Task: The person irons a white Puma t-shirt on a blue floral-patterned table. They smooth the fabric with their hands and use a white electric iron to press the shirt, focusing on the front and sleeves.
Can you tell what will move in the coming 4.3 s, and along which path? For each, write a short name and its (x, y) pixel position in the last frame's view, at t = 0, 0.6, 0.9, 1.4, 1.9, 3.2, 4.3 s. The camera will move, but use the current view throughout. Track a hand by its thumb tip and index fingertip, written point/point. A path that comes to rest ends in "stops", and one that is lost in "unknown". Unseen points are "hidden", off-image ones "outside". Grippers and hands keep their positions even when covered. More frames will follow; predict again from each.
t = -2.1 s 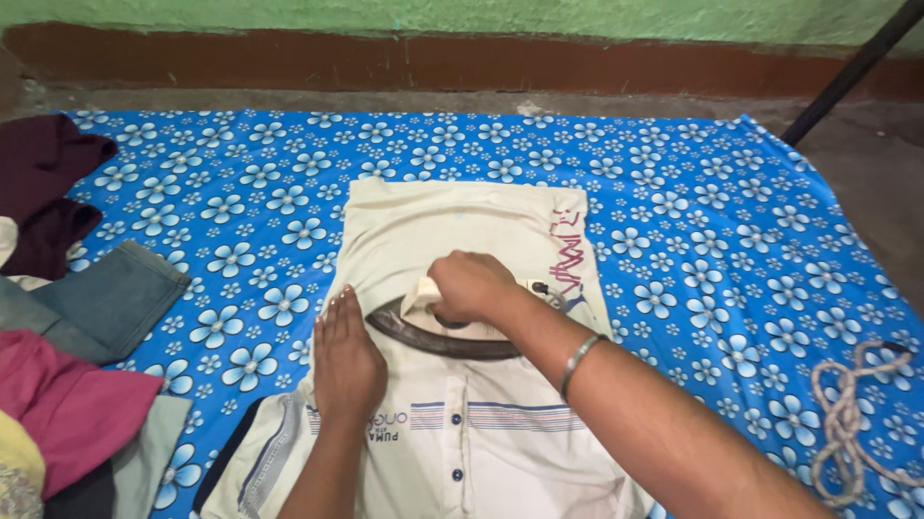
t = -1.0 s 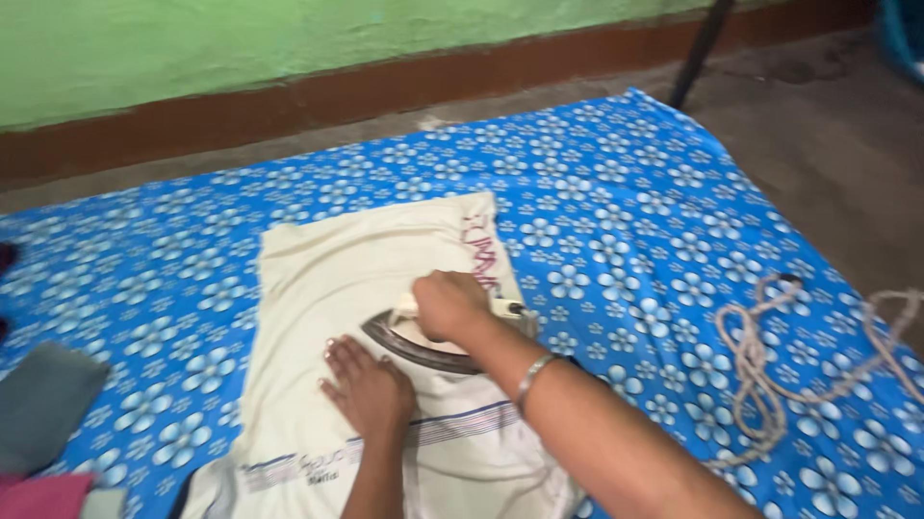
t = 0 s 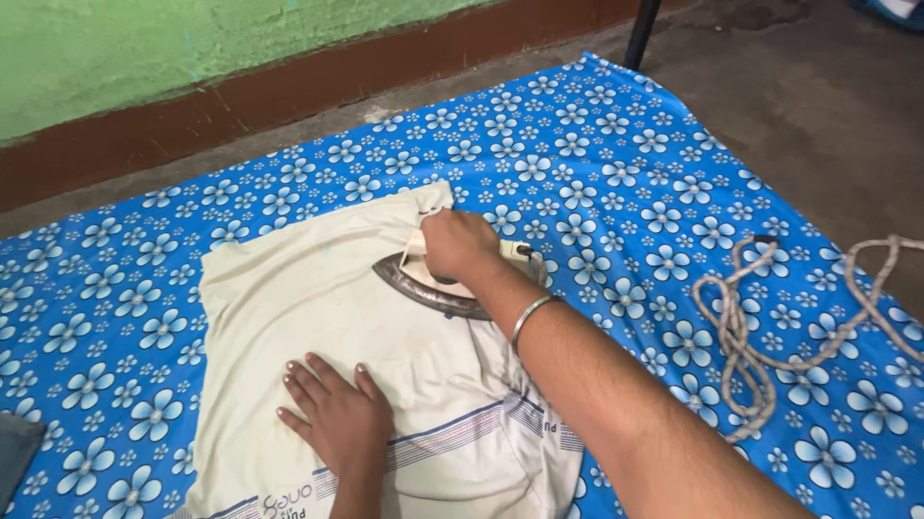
white electric iron: (459, 280) (449, 311) (442, 301) (456, 310) (470, 304) (461, 308) (497, 430)
white Puma t-shirt: (361, 382) (361, 382) (361, 382) (365, 386) (397, 369) (380, 409) (380, 409)
left hand: (361, 370)/(306, 358) (362, 370)/(307, 358) (362, 373)/(310, 358) (478, 388)/(457, 372) (611, 422)/(569, 372) (576, 502)/(513, 430) outside
right hand: (441, 256)/(438, 246) (427, 303)/(427, 284) (415, 285)/(410, 257) (397, 306)/(410, 261) (409, 291)/(422, 252) (402, 315)/(420, 282) (507, 476)/(495, 440)

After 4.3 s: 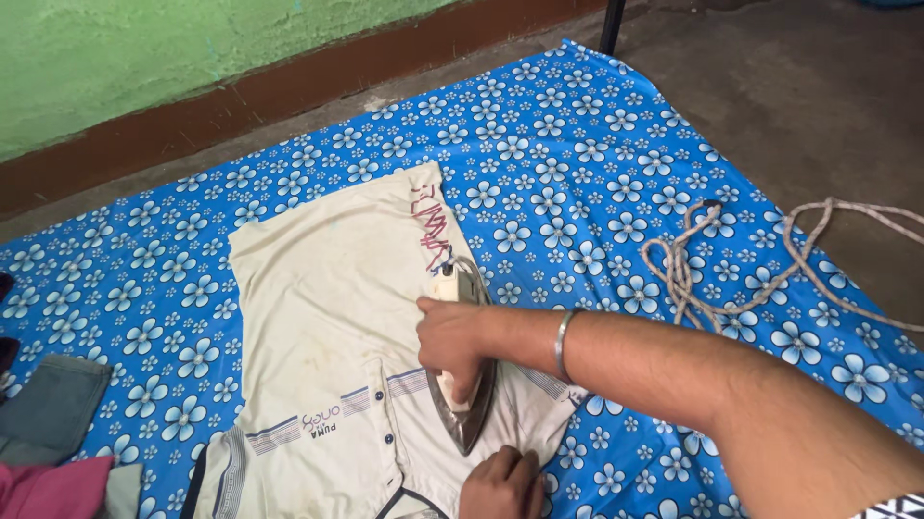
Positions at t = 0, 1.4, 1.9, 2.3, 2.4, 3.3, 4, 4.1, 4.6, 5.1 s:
white electric iron: (461, 360) (516, 343) (518, 330) (526, 344) (523, 336) (523, 326) (521, 316) (522, 316) (533, 321) (482, 359)
left hand: (537, 478)/(531, 457) (474, 386)/(425, 356) (467, 387)/(422, 357) (470, 390)/(424, 358) (472, 390)/(426, 358) (472, 389)/(424, 357) (469, 389)/(423, 356) (470, 389)/(423, 356) (454, 393)/(418, 362) (431, 400)/(402, 361)
right hand: (468, 396)/(459, 370) (551, 396)/(536, 358) (547, 376)/(532, 343) (558, 399)/(538, 360) (556, 390)/(536, 354) (555, 373)/(534, 349) (537, 357)/(526, 329) (525, 361)/(518, 333) (485, 342)/(507, 308) (435, 327)/(450, 303)

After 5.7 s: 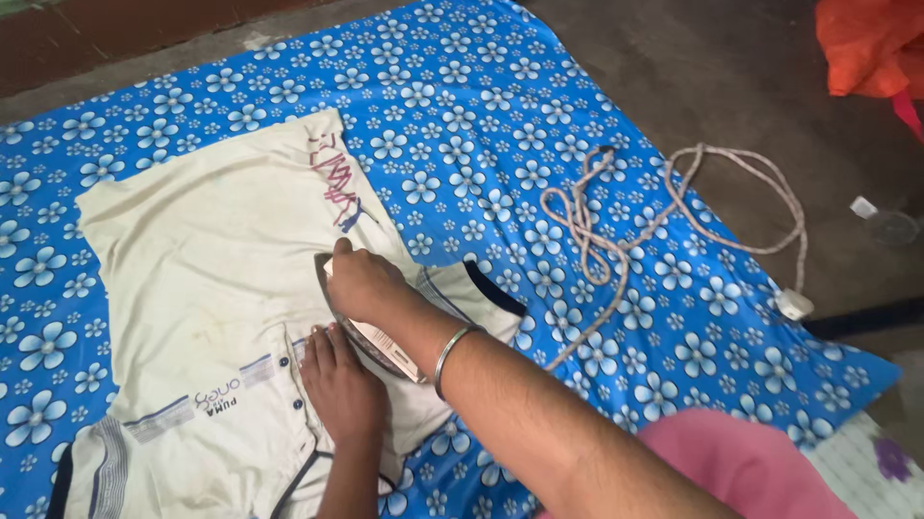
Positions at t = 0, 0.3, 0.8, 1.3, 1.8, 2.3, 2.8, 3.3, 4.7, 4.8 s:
white electric iron: (375, 324) (404, 339) (408, 314) (435, 326) (486, 312) (490, 314) (497, 319) (480, 318) (382, 317) (381, 316)
left hand: (350, 360)/(331, 323) (371, 350)/(332, 321) (377, 343)/(334, 317) (380, 348)/(336, 321) (386, 343)/(346, 319) unknown
right hand: (335, 278)/(349, 256) (376, 293)/(393, 274) (384, 263)/(397, 253) (411, 287)/(420, 279) (464, 270)/(474, 256) (466, 280)/(478, 261) (470, 285)/(480, 268) (458, 263)/(470, 259) (347, 277)/(359, 260) (341, 281)/(355, 259)

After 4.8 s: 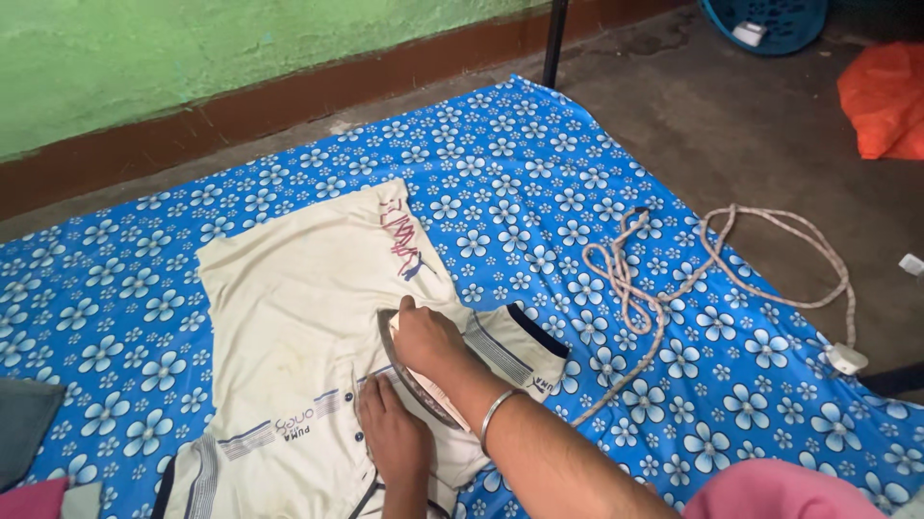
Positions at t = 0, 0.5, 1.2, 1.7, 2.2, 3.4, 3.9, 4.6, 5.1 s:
white electric iron: (433, 368) (401, 381) (383, 380) (369, 360) (356, 335) (340, 341) (322, 333) (297, 340) (371, 362)
left hand: (397, 406)/(380, 375) (353, 409)/(326, 377) (350, 413)/(320, 382) (350, 414)/(321, 384) (350, 417)/(330, 384) (305, 406)/(267, 383) (272, 412)/(224, 391) (267, 413)/(222, 394) (270, 417)/(228, 398)
right hand: (401, 333)/(412, 315) (372, 345)/(383, 326) (351, 345)/(363, 325) (338, 334)/(345, 310) (330, 307)/(335, 287) (324, 326)/(305, 313) (304, 323)/(283, 305) (278, 324)/(257, 311) (356, 338)/(342, 322)

